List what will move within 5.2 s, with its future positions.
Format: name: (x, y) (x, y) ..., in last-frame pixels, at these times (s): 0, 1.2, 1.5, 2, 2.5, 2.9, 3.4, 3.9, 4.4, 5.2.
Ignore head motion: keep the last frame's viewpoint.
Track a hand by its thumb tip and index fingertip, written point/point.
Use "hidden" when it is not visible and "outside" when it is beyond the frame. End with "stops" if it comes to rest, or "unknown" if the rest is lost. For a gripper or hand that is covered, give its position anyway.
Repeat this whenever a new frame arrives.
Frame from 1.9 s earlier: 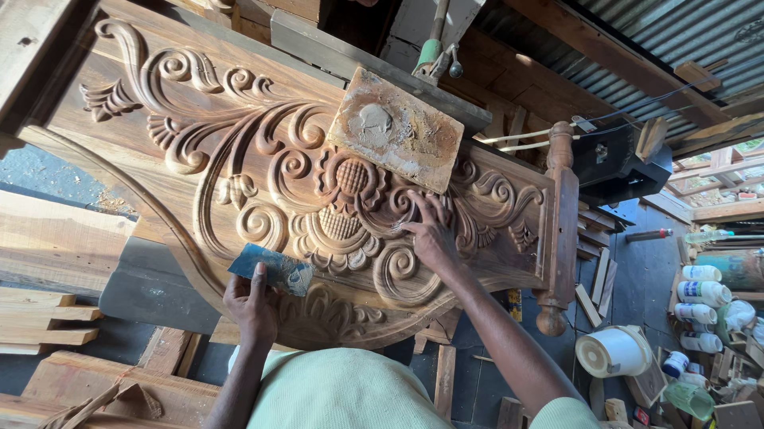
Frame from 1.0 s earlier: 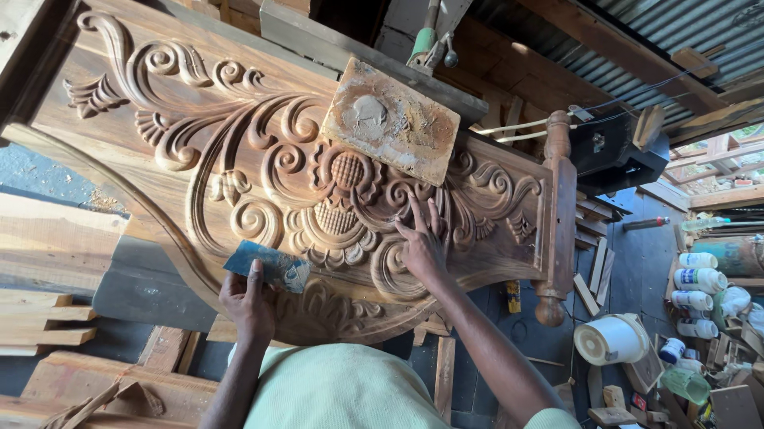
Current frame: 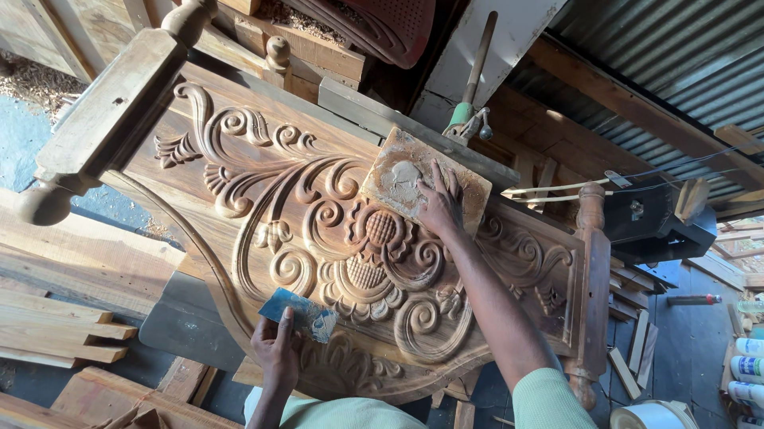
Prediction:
right hand: (428, 207)/(418, 184) (423, 284)/(405, 280) (421, 279)/(404, 277) (418, 280)/(401, 276) (431, 293)/(412, 280) (439, 291)/(429, 283) (412, 300)/(407, 288) (399, 294)/(386, 279) (410, 298)/(391, 280) (410, 293)/(391, 266)

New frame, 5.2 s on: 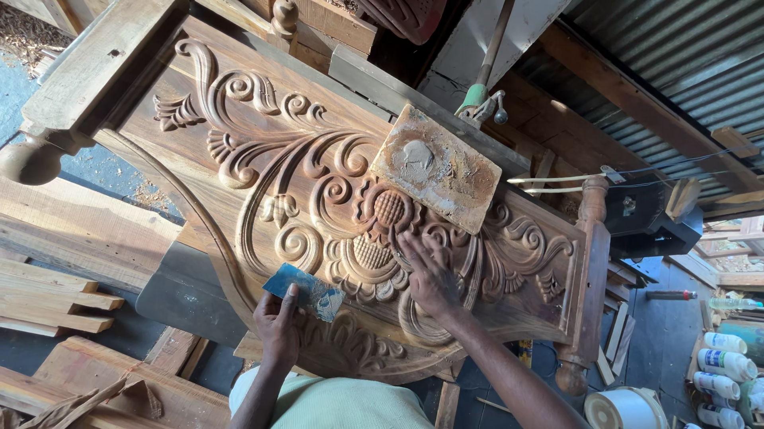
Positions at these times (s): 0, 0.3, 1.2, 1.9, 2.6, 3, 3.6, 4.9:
blue metal putty scraper: (303, 292) (305, 292) (298, 293) (299, 289) (479, 256) (458, 241) (456, 248) (465, 245)
left hand: (292, 290)/(294, 291) (293, 289)/(295, 291) (280, 289)/(284, 284) (283, 285)/(286, 282) (300, 228)/(297, 217) (177, 238)/(169, 250) (159, 243)/(159, 264) (159, 243)/(159, 262)
right hand: (418, 270)/(401, 242) (419, 276)/(396, 251) (355, 219)/(319, 223) (370, 264)/(344, 257) (468, 267)/(474, 255) (452, 250)/(461, 235) (446, 256)/(459, 246) (454, 251)/(467, 241)

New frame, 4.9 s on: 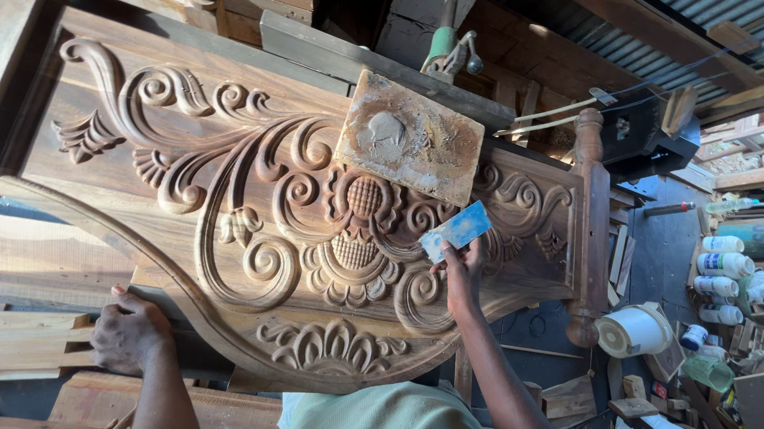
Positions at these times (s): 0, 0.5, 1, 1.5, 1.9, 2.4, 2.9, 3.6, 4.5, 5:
blue metal putty scraper: (455, 231) (439, 243) (424, 241) (420, 231) (446, 237) (422, 233) (445, 223) (428, 229) (427, 237) (409, 230)
right hand: (444, 241)/(456, 225) (426, 252)/(443, 238) (414, 256)/(438, 237) (412, 239)/(424, 224) (434, 247)/(445, 238) (413, 244)/(427, 233) (434, 237)/(443, 222) (423, 243)/(431, 227) (418, 249)/(425, 236) (403, 241)/(409, 227)

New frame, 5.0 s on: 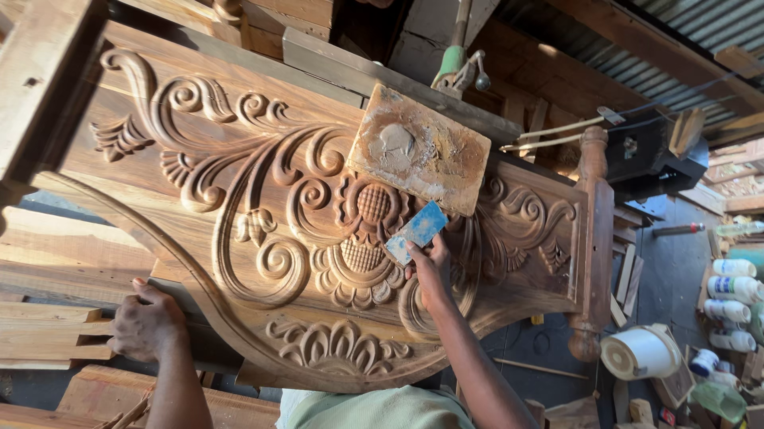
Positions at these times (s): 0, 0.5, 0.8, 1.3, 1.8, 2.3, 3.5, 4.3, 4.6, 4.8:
blue metal putty scraper: (415, 232) (387, 271) (339, 306) (352, 342) (434, 174) (414, 160) (396, 174) (248, 246) (237, 243) (228, 242)
left hand: (139, 283)/(144, 302) (131, 286)/(112, 284) (318, 318)/(322, 290) (323, 338)/(337, 328) (284, 258)/(281, 219) (289, 254)/(281, 216) (290, 252)/(279, 214) (239, 247)/(241, 243) (229, 243)/(227, 242) (220, 243)/(220, 241)
right hand: (409, 243)/(415, 230) (380, 290)/(380, 275) (335, 335)/(339, 306) (329, 360)/(335, 340) (429, 177)/(437, 175) (416, 171)/(410, 151) (386, 182)/(392, 177) (308, 316)/(307, 293) (269, 317)/(275, 274) (254, 311)/(262, 264)

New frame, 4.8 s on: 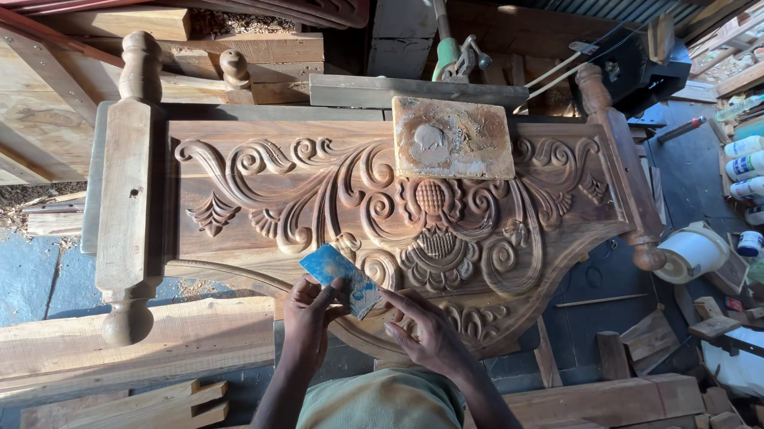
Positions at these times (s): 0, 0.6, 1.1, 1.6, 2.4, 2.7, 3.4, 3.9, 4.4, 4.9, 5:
blue metal putty scraper: (340, 280) (332, 285) (222, 284) (142, 345) (139, 401) outside outside outside outside outside outside
left hand: (335, 283)/(333, 282) (325, 284)/(319, 287) (220, 294)/(212, 297) (132, 350)/(144, 340) (131, 410)/(138, 401) outside outside outside outside outside outside
right hand: (386, 329)/(381, 286) (372, 339)/(365, 301) (425, 300)/(413, 283) (410, 263)/(401, 253) (418, 232)/(392, 214) (413, 233)/(379, 228) (413, 233)/(387, 229) (401, 236)/(381, 239) (396, 245)/(370, 226) (402, 249)/(385, 214) (397, 247)/(375, 224)

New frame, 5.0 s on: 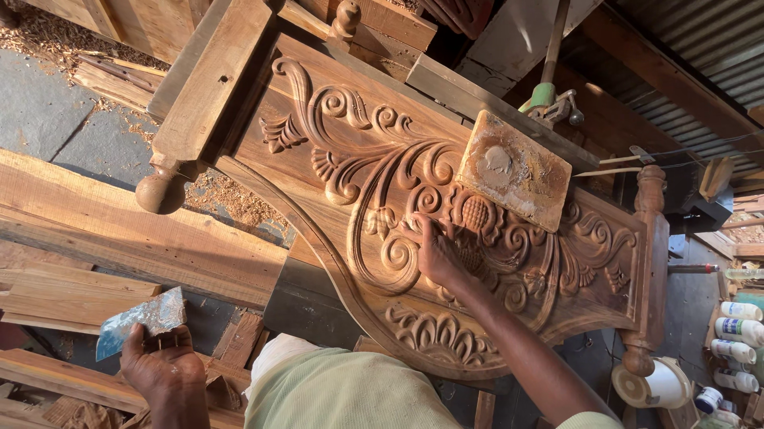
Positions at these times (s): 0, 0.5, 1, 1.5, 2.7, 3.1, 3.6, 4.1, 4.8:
blue metal putty scraper: (141, 323) (146, 315) (156, 314) (155, 327) (156, 339) (159, 370) (161, 392) stops
left hand: (132, 329)/(139, 323) (139, 318)/(148, 313) (149, 318)/(157, 321) (149, 329)/(156, 332) (152, 341)/(160, 343) (148, 367)/(158, 366) (150, 382)/(166, 372) (147, 386)/(165, 378) (153, 378)/(165, 377)
right hand: (423, 240)/(418, 208) (424, 234)/(423, 204) (415, 239)/(398, 215) (417, 227)/(399, 223) (410, 245)/(401, 214) (412, 243)/(390, 220) (407, 246)/(388, 227) (415, 242)/(389, 221) (419, 233)/(397, 218)

